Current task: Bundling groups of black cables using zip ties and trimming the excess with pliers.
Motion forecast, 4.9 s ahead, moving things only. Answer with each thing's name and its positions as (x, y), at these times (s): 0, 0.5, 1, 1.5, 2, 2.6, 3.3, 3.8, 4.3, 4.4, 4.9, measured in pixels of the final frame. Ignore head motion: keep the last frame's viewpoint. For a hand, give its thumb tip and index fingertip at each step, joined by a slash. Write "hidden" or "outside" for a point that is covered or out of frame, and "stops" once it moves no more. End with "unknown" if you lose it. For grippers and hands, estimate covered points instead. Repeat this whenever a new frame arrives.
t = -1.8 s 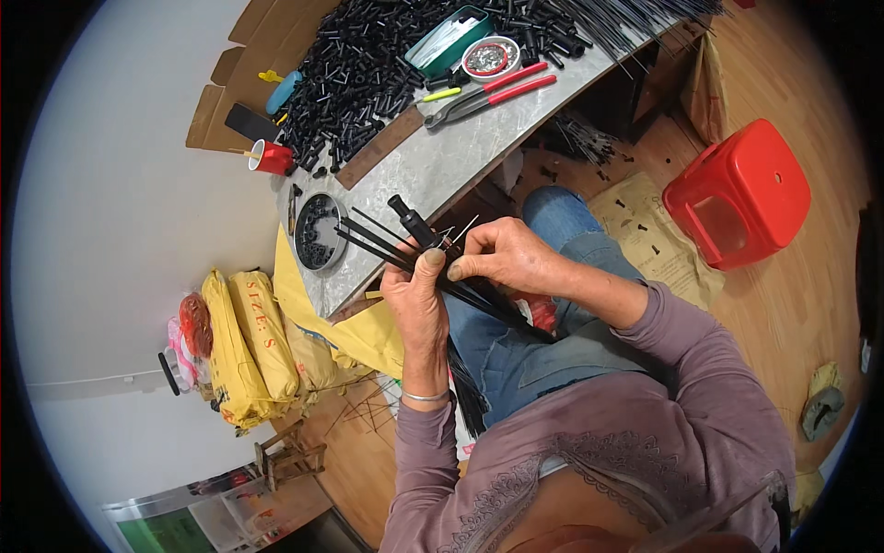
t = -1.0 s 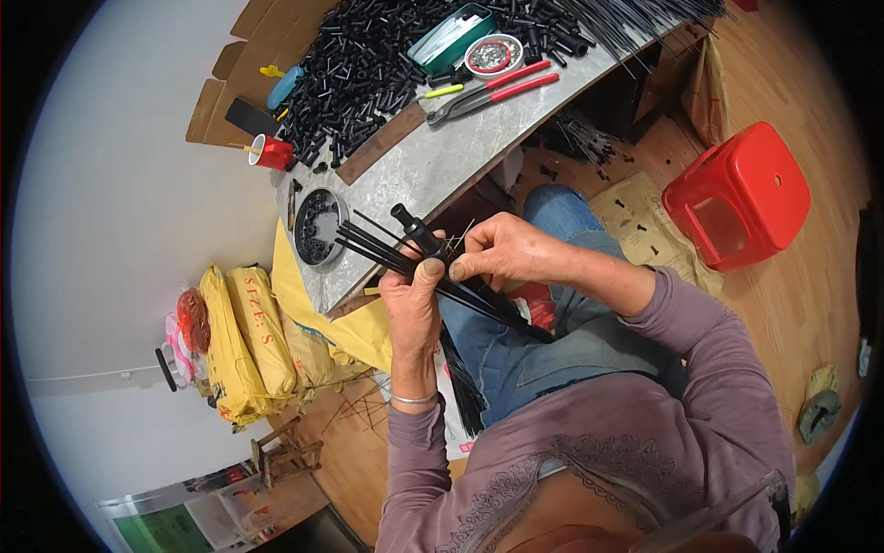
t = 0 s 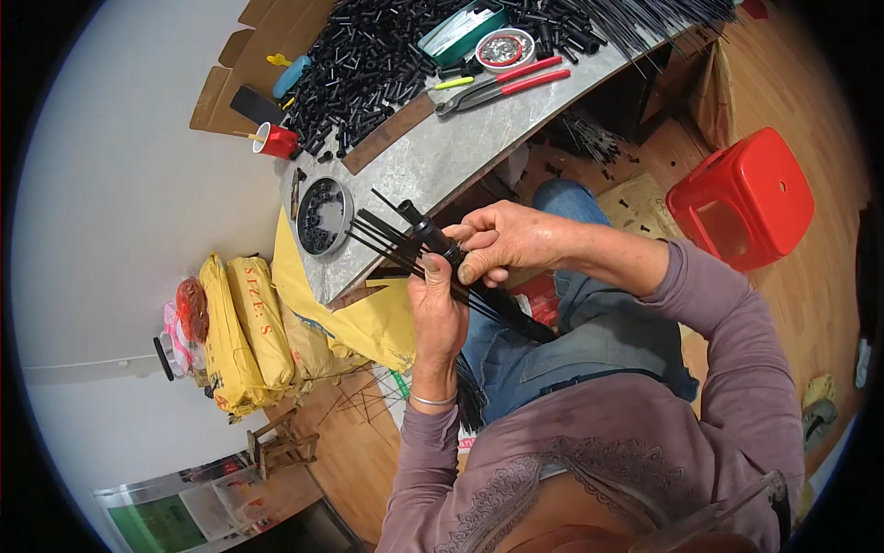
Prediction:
red-handled pliers: (499, 87) (499, 87) (499, 87) (499, 87) (498, 98) (518, 220) (543, 262) (548, 271) (541, 258) (539, 245) (528, 243)
left hand: (423, 253)/(464, 228) (411, 241)/(442, 217) (413, 245)/(439, 216) (423, 244)/(448, 215) (418, 248)/(458, 242) (405, 241)/(451, 234) (417, 238)/(465, 237) (416, 258)/(466, 246) (422, 260)/(469, 248) (423, 258)/(469, 247) (418, 254)/(463, 241)
right hand: (463, 279)/(450, 256) (450, 255)/(452, 225) (466, 238)/(471, 246) (471, 222)/(476, 235) (519, 109)/(530, 88) (552, 222)/(553, 197) (590, 288)/(584, 277) (586, 303)/(586, 290) (590, 288)/(585, 265) (586, 261)/(567, 229) (579, 254)/(559, 228)

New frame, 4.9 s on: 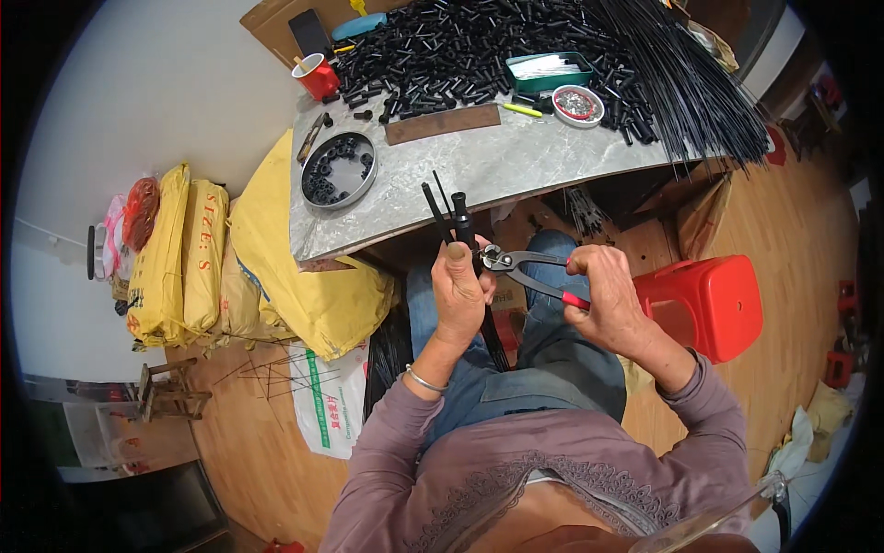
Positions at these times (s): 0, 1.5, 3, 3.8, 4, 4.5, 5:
bundle of black ribs: (472, 276) (479, 285) (497, 277) (487, 271) (487, 269) (492, 269) (496, 273)
red-handled pliers: (544, 274) (565, 312) (569, 265) (569, 246) (573, 244) (575, 265) (565, 294)
left hand: (452, 244)/(486, 250) (454, 245)/(494, 261) (470, 242)/(509, 280) (475, 235)/(494, 246) (481, 230)/(494, 246) (497, 227)/(496, 244) (495, 216)/(505, 238)
right hand: (581, 299)/(580, 270) (552, 322)/(568, 355) (578, 270)/(584, 256) (594, 267)/(587, 236) (593, 266)/(587, 237) (577, 294)/(587, 273) (570, 338)/(559, 317)

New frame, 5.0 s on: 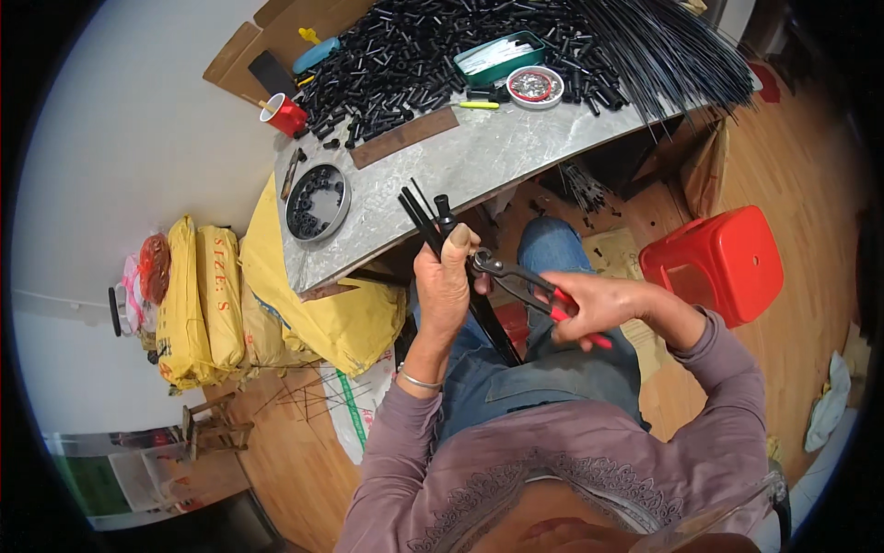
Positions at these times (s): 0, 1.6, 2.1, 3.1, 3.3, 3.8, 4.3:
red-handled pliers: (536, 290) (547, 281) (554, 293) (544, 296) (546, 298) (547, 233) (544, 269)
left hand: (451, 225)/(472, 242) (447, 244)/(478, 257) (448, 243)/(483, 255) (439, 235)/(489, 260) (435, 237)/(487, 261) (427, 226)/(478, 245) (429, 223)/(482, 248)
right hand: (557, 331)/(545, 310) (580, 328)/(577, 317) (579, 336)/(573, 333) (546, 317)/(548, 335) (548, 320)/(566, 339) (555, 272)/(542, 257) (548, 291)/(548, 302)

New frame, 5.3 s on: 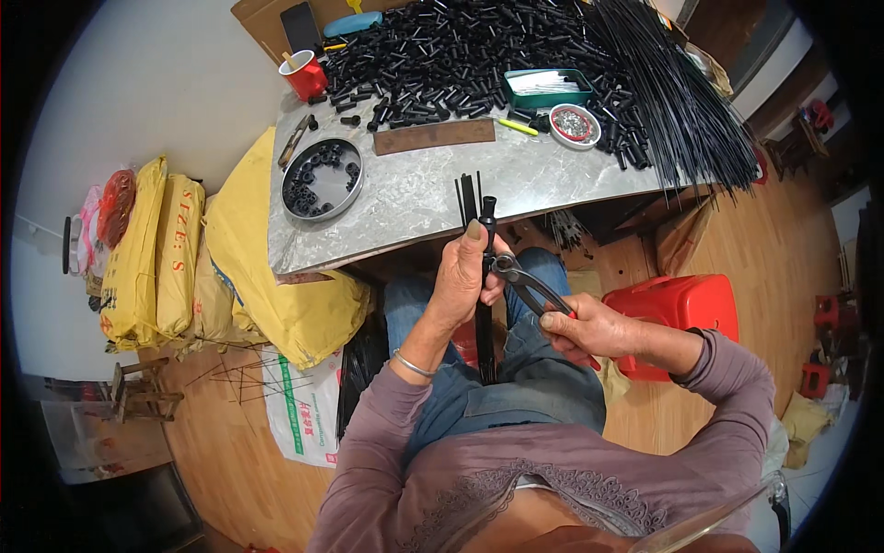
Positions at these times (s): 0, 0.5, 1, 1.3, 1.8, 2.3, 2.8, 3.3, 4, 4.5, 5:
bundle of black ribs: (482, 281) (468, 269) (472, 262) (475, 267) (468, 284) (454, 308) stops
red-handled pliers: (544, 300) (579, 170) (562, 118) (588, 98) (527, 204) (495, 256) (493, 259) (483, 254) (518, 332) (524, 343) (529, 335)
left hand: (472, 223)/(506, 263) (455, 205)/(490, 236) (455, 206)/(489, 234) (459, 212)/(493, 237) (451, 240)/(478, 233) (435, 262)/(464, 253) (437, 262)/(463, 255) (433, 260)/(475, 258) (431, 249)/(482, 274) (434, 247)/(484, 273) (429, 249)/(477, 277)
right hand: (541, 319)/(559, 338) (581, 183)/(578, 169) (574, 126)/(576, 122) (577, 112)/(582, 121) (507, 210)/(504, 230) (470, 265)/(451, 258) (471, 266)/(463, 272) (467, 268)/(458, 255) (525, 349)/(519, 351) (527, 345)/(508, 352) (514, 342)/(547, 362)

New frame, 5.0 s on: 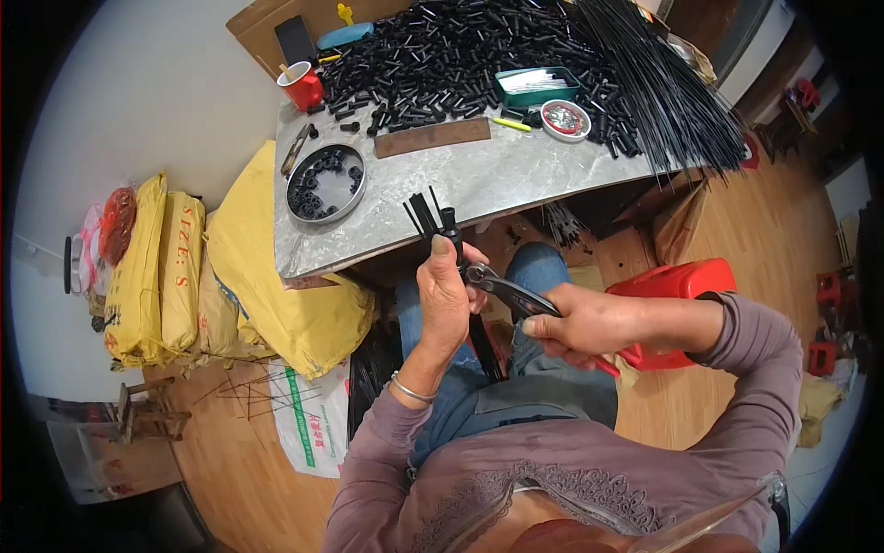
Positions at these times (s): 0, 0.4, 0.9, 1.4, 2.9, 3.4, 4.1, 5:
bundle of black ribs: (466, 290) (466, 283) (476, 284) (471, 280) (522, 312) (495, 308) (497, 308) (467, 298)
red-handled pliers: (539, 308) (559, 297) (560, 289) (538, 285) (514, 164) stops
left hand: (436, 237)/(483, 265) (440, 230)/(486, 259) (447, 231)/(493, 261) (453, 222)/(489, 249) (549, 261)/(544, 243) (472, 247)/(468, 249) (485, 238)/(480, 258) (346, 171)/(335, 167)
right hand: (524, 324)/(557, 342) (541, 314)/(562, 332) (553, 315)/(583, 323) (534, 306)/(548, 296) (499, 294)/(506, 286) (479, 276)/(487, 272) (483, 278)/(495, 281) (458, 274)/(457, 271)

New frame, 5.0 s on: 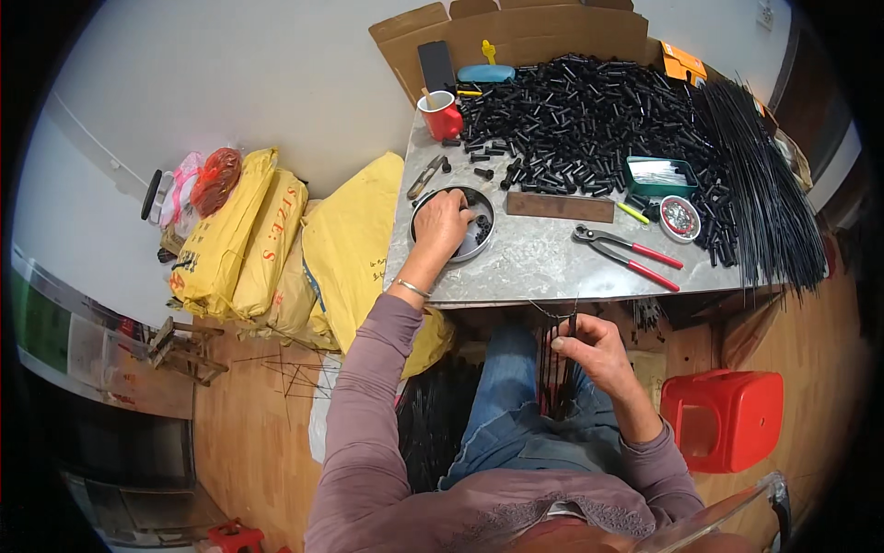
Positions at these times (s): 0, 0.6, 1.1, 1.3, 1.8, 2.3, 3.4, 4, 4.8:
bundle of black ribs: (557, 368) (560, 362) (573, 366) (574, 365) (578, 368) (579, 371) stops
small black plastic cap: hidden (545, 295) (555, 307) (559, 306) (566, 305) (564, 307) (565, 306) (557, 319) (544, 321)
left hand: (471, 212)/(460, 205) (533, 287)/(543, 280) (544, 299)/(558, 291) (548, 299)/(560, 290) (568, 318)/(568, 291) (567, 323)/(568, 295) (576, 315)/(569, 297) (572, 333)/(572, 316) (560, 329)/(563, 333)
right hand: (556, 344)/(555, 340) (550, 340)/(550, 341) (558, 341)/(558, 343) (558, 339)/(557, 340) (560, 333)/(563, 338) (563, 336)/(564, 343) (559, 339)/(570, 347) (567, 345)/(570, 357) (572, 352)/(584, 342)

